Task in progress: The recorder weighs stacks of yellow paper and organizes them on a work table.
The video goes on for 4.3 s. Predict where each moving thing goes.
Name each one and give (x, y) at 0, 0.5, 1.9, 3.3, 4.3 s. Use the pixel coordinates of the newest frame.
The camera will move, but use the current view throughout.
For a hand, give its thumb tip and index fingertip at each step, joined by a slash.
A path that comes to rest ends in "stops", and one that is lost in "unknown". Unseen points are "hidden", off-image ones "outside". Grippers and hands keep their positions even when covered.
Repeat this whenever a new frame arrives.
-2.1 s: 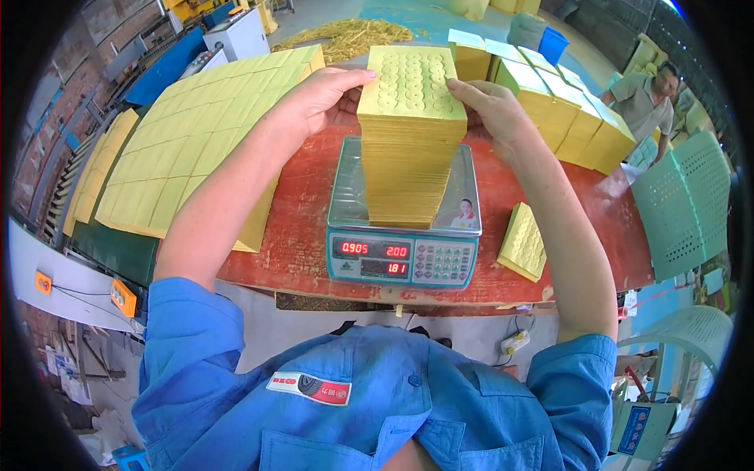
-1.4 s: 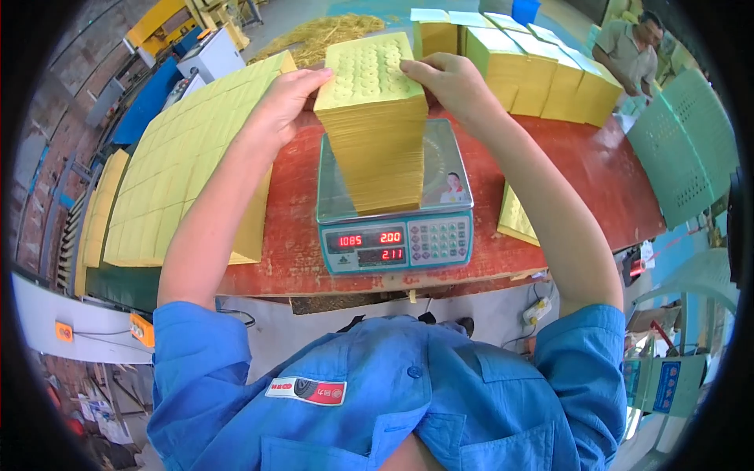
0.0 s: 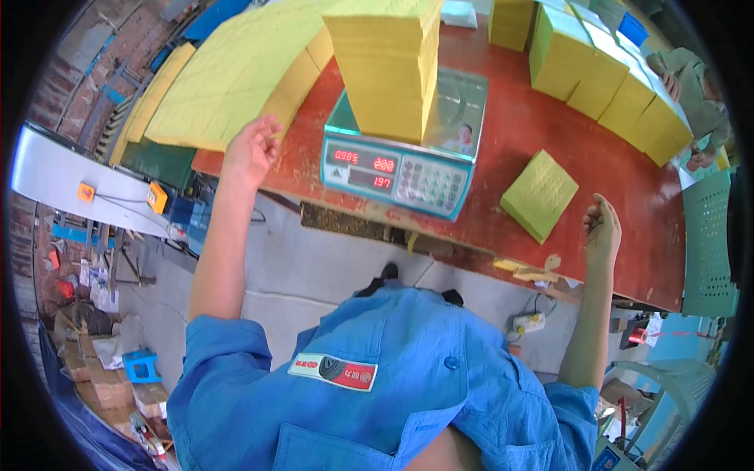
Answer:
thin yellow paper bundle: hidden hidden outside (587, 249) (583, 246)
left hand: (260, 119)/(273, 119) (275, 105)/(285, 104) outside outside (355, 30)/(373, 47)
right hand: (602, 202)/(594, 195) (592, 231)/(589, 222) outside/(479, 0) (602, 260)/(603, 249) (440, 90)/(443, 85)

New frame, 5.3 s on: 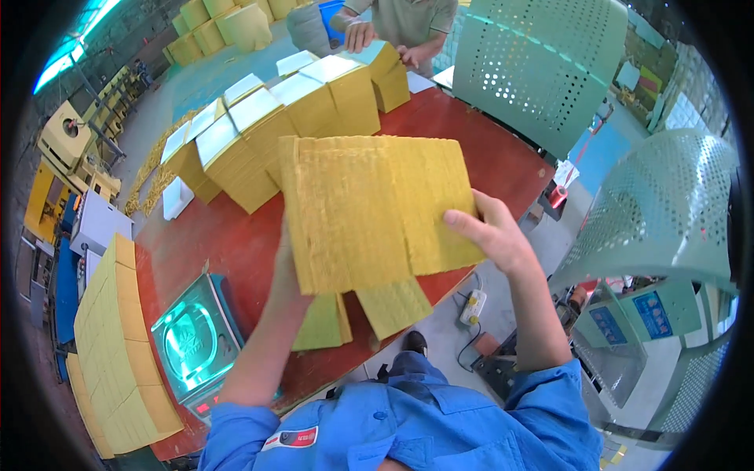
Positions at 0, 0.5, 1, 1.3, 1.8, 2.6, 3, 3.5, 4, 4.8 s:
tall yellow paper stack: (379, 212) (428, 184) (432, 182) (431, 184) (440, 159) (434, 151) (458, 116) (463, 108) (476, 74) (460, 89)
left hand: (294, 216)/(311, 200) (374, 189)/(374, 189) (384, 166)/(378, 174) (371, 157)/(386, 178) (383, 176)/(385, 159) (412, 143)/(394, 131) (448, 90)/(430, 79) (451, 147)/(482, 109) (469, 88)/(492, 67) (191, 286)/(174, 258)
right hand: (444, 218)/(445, 203) (470, 189)/(477, 196) (478, 183)/(473, 181) (488, 175)/(478, 180) (501, 176)/(492, 166) (461, 134)/(448, 142) (473, 123)/(462, 132) (442, 183)/(446, 176) (452, 127)/(460, 108) (441, 150)/(434, 147)

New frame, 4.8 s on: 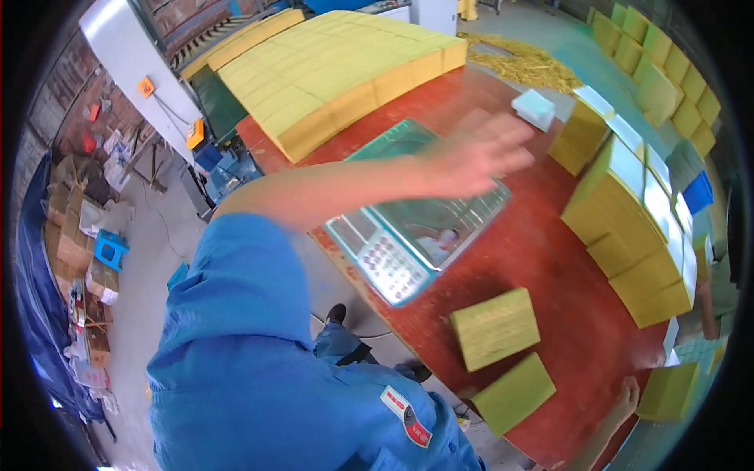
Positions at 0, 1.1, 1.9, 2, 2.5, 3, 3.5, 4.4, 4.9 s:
yellow embossed paper stack: hidden (295, 174) (432, 182) (412, 175) stops
yellow embossed paper stack: hidden (304, 100) (346, 112) (352, 113) (296, 159) (281, 177) (268, 168) (440, 132) (444, 131)
left hand: (497, 186)/(528, 165) (254, 161)/(282, 160) (357, 106)/(352, 83) (361, 112)/(359, 86) (272, 177)/(280, 147) (254, 170)/(280, 184) (237, 170)/(259, 167) (408, 88)/(435, 107) (403, 80)/(434, 108)
right hand: (620, 390)/(623, 381) (249, 223)/(273, 188) (389, 202)/(411, 159) (375, 178)/(395, 134) (308, 148)/(322, 137) (289, 174)/(313, 166) (284, 190)/(313, 189) (493, 150)/(479, 157) (497, 172)/(495, 174)

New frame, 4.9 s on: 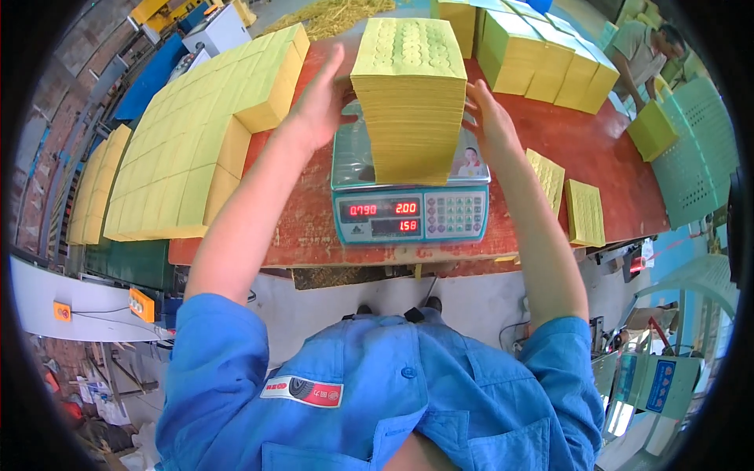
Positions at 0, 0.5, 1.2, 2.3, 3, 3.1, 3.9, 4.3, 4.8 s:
yellow embossed paper stack: (411, 153) (410, 131) stops
yellow embossed paper stack: (409, 80) (407, 64) (410, 70) stops
thin sheaf of yellow sheets: hidden hidden hidden (409, 28) (494, 140) (508, 228) (547, 267) (561, 202) (550, 187)
left hand: (354, 57)/(371, 72) (363, 57)/(390, 63) (213, 254)/(228, 248) (404, 54)/(400, 41) (460, 181)/(462, 179) (477, 263)/(483, 259) (514, 266)/(514, 260) (524, 158)/(511, 154) (530, 206)/(518, 192)
right hand: (469, 84)/(453, 90) (439, 68)/(424, 76) (562, 171)/(530, 160) (542, 236)/(520, 221) (563, 226)/(512, 197) (563, 237)/(521, 209) (575, 271)/(583, 238) (580, 212)/(573, 206) (563, 191)/(557, 187)

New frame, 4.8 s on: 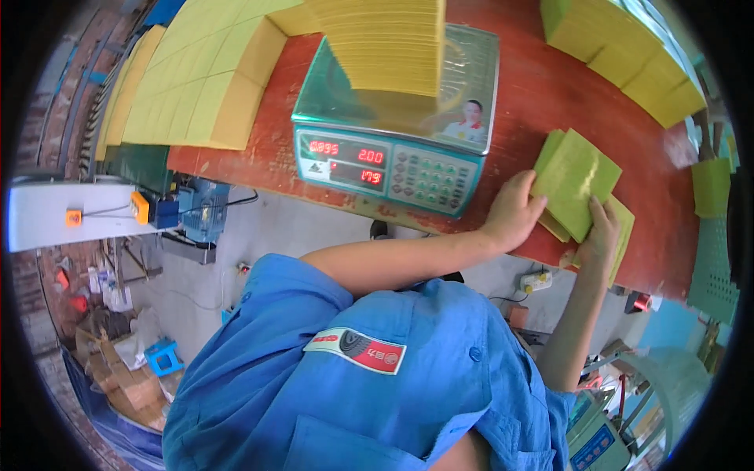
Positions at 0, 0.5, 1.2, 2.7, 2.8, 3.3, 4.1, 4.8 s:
yellow embossed paper stack: (391, 61) (391, 61) (408, 63) (664, 195) (677, 192) (697, 195) (693, 182) (693, 182)
yellow embossed paper stack: (379, 12) (379, 12) outside (689, 159) (703, 166) (720, 178) stops
yellow embossed paper stack: hidden hidden hidden hidden hidden hidden (307, 5) (337, 3)
left hand: (542, 198)/(534, 173) (541, 209)/(533, 173) outside (699, 155)/(682, 157) (705, 154)/(688, 153) (722, 163)/(713, 167) outside (342, 11)/outside
right hand: (592, 197)/(587, 188) (588, 195)/(591, 183) outside (684, 201)/(679, 195) (688, 212)/(686, 206) (677, 213)/(677, 210) (335, 215)/(307, 181) (318, 140)/(325, 137)

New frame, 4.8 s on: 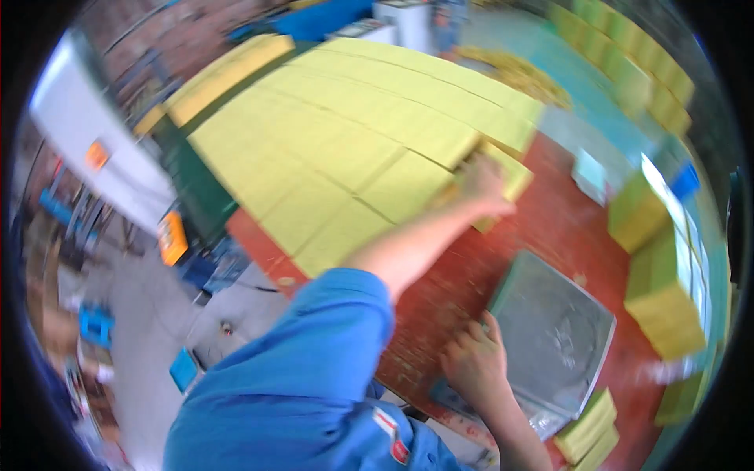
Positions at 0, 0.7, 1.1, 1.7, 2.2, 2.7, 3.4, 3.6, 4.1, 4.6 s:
yellow embossed paper stack: (495, 184) (507, 199) (483, 227) (393, 358) (395, 392) (594, 347) (586, 344) stops
yellow embossed paper stack: hidden (502, 140) (502, 140) (502, 140) (502, 140) (502, 140) (499, 144) (500, 144) (482, 220) (396, 358)
left hand: (505, 206)/(491, 163) (518, 222)/(513, 174) (497, 250)/(490, 197) (396, 383)/(382, 330) (341, 397)/(371, 366) (536, 342)/(574, 342) (526, 141)/(504, 113) (521, 157)/(506, 122) (492, 241)/(491, 190) (373, 380)/(405, 339)
right hand: (448, 356)/(453, 353) (457, 351)/(459, 352) (456, 351)/(458, 351) (395, 421)/(387, 409) (409, 458)/(430, 420) (585, 386)/(615, 356) (365, 368)/(369, 346) (367, 365)/(370, 346) (374, 382)/(373, 365) (415, 345)/(417, 307)

